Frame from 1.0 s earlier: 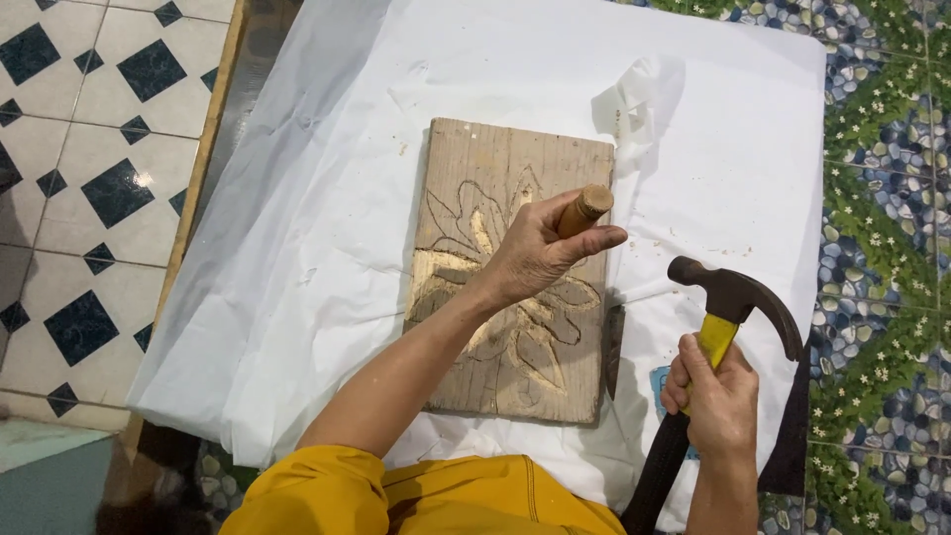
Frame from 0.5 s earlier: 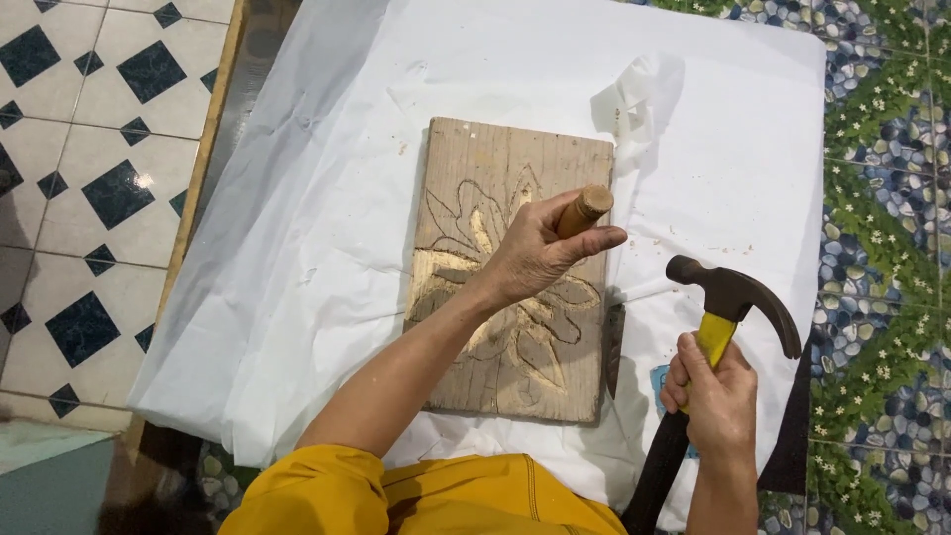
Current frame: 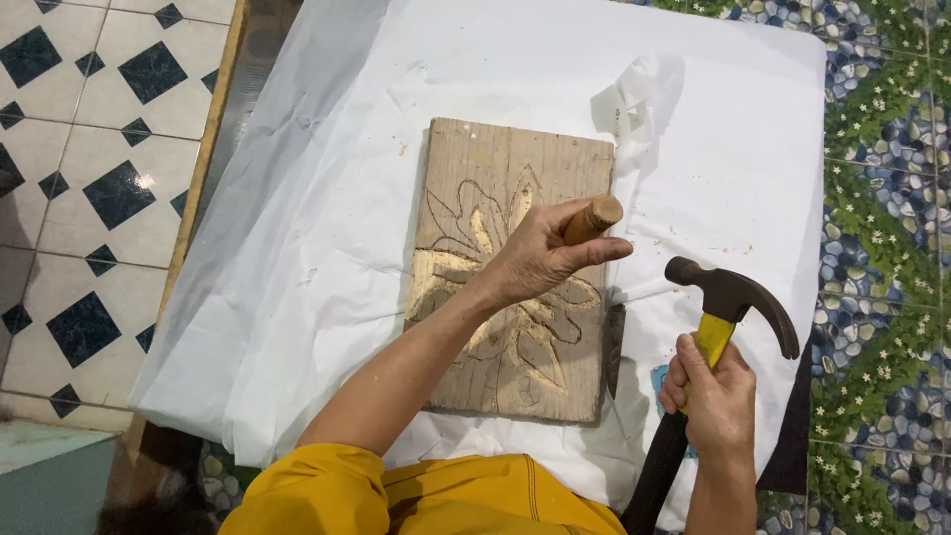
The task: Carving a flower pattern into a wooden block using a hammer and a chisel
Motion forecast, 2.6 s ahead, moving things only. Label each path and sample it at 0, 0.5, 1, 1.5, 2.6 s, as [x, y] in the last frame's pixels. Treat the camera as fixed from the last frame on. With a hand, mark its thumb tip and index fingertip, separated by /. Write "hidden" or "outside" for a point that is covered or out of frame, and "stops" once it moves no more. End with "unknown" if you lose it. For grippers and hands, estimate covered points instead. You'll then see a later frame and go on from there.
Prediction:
claw hammer with yellow and black handle: [709, 352] [718, 340] [786, 315] [772, 332] [736, 335]
left hand: [628, 246]/[577, 251] [624, 256]/[608, 262] [627, 260]/[599, 268] [620, 241]/[578, 255] [624, 257]/[580, 261]
right hand: [684, 337]/[684, 345] [700, 328]/[685, 331] [747, 302]/[741, 327] [743, 317]/[738, 336] [706, 321]/[703, 334]

